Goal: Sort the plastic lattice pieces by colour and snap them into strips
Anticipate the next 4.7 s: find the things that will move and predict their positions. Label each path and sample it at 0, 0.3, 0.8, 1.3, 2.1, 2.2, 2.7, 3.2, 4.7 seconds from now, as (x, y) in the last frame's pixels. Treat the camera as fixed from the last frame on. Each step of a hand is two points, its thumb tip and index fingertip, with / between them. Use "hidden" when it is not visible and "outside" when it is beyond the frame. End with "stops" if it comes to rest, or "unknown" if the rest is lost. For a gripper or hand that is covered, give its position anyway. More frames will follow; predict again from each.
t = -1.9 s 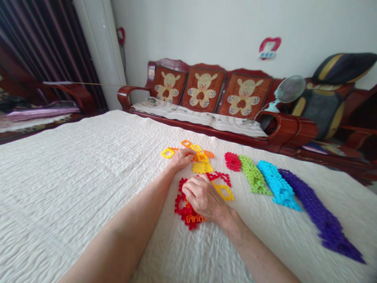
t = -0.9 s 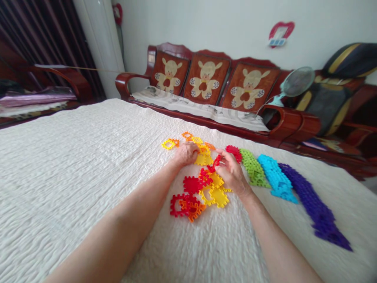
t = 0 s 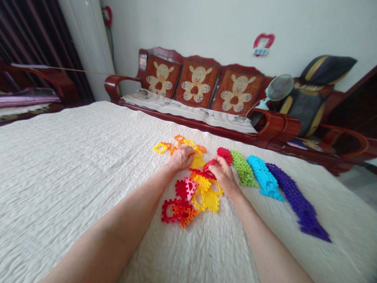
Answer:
red square lattice piece with window holes: (210, 165) (212, 166) (215, 167) (215, 168) (217, 168) (216, 168) (218, 167) (217, 168) (226, 160)

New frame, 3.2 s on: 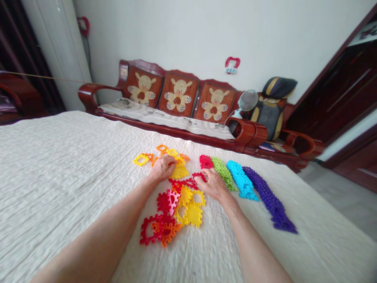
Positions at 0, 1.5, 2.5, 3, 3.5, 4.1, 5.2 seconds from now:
red square lattice piece with window holes: (200, 176) (207, 167) hidden hidden hidden hidden hidden
solid red square lattice piece: (163, 202) (163, 202) (163, 202) (163, 202) (161, 202) (182, 175) (207, 179)
right hand: (198, 178)/(200, 173) (206, 172)/(207, 175) (176, 195)/(168, 187) (170, 207)/(161, 192) (164, 207)/(153, 194) (189, 174)/(182, 169) (204, 178)/(211, 174)

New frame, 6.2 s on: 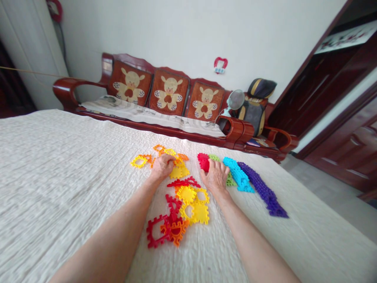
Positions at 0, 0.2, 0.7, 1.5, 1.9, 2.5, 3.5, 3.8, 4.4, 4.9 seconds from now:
red square lattice piece: (173, 226) (173, 226) (173, 226) (173, 226) (173, 226) (173, 226) (173, 226) (172, 236) (173, 233) (214, 192)
left hand: (170, 162)/(176, 160) (170, 162)/(175, 161) (170, 162)/(175, 160) (167, 179)/(174, 179) (165, 181)/(174, 180) (166, 176)/(173, 175) (175, 183)/(178, 179) stops
right hand: (203, 169)/(209, 160) (203, 169)/(210, 160) (201, 168)/(204, 159) (211, 197)/(206, 191) (211, 199)/(205, 195) (208, 206)/(204, 197) (183, 236)/(181, 240) (179, 238)/(176, 223) (184, 223)/(180, 224) (224, 195)/(220, 188)

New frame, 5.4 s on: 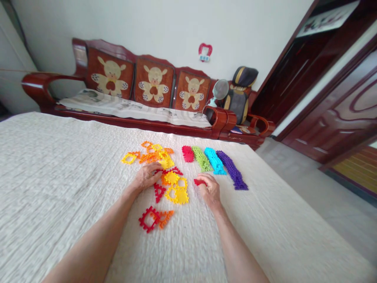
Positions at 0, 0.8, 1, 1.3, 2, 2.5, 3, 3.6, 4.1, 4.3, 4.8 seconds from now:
red square lattice piece: (200, 182) (197, 182) (191, 167) (188, 160) (189, 160) (189, 160) (189, 160) (189, 160) (189, 160) hidden hidden
red square lattice piece with oval hole: (149, 219) (149, 219) (149, 219) (149, 219) (149, 219) (144, 219) (182, 189) (199, 182) (194, 168) (191, 162) (190, 160)
left hand: (162, 173)/(164, 170) (161, 173)/(164, 170) (161, 173)/(165, 170) (160, 172)/(165, 170) (153, 170)/(160, 168) (152, 167)/(158, 165) stops
right hand: (203, 184)/(197, 180) (200, 185)/(195, 176) (193, 172)/(188, 164) (193, 163)/(188, 156) (171, 218)/(166, 208) (154, 232)/(145, 220) (187, 188)/(184, 178) (197, 184)/(197, 175) (192, 171)/(194, 161) (188, 162)/(193, 155) (187, 161)/(193, 154)

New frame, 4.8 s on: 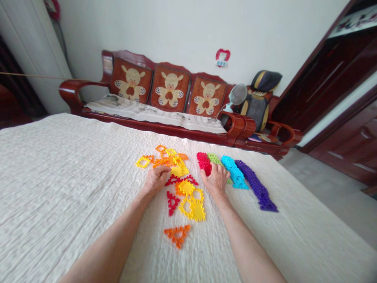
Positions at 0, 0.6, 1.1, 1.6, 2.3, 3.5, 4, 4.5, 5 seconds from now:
red triangular lattice piece: (190, 179) (190, 179) (191, 180) (209, 172) (207, 173) stops
right hand: (204, 170)/(210, 163) (193, 181)/(188, 175) (191, 182)/(185, 176) (210, 174)/(208, 165) (210, 176)/(206, 168) (178, 181)/(179, 178) (179, 184)/(176, 181) (180, 182)/(177, 176) (182, 178)/(180, 178)

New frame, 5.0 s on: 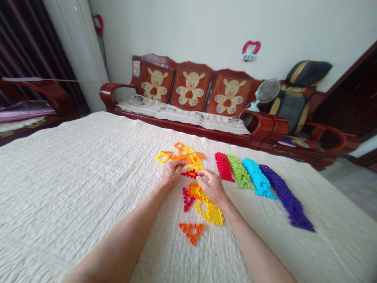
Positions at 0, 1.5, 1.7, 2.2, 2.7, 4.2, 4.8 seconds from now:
red triangular lattice piece: (190, 174) (203, 178) (204, 178) (226, 174) (226, 176) stops
red triangular lattice piece: (188, 199) (188, 199) (188, 199) (188, 199) (188, 199) (188, 200) (191, 189)
right hand: (200, 177)/(197, 176) (210, 181)/(200, 172) (208, 181)/(201, 174) (233, 177)/(226, 168) (233, 180)/(228, 172) (193, 204)/(181, 196) (197, 194)/(185, 178)

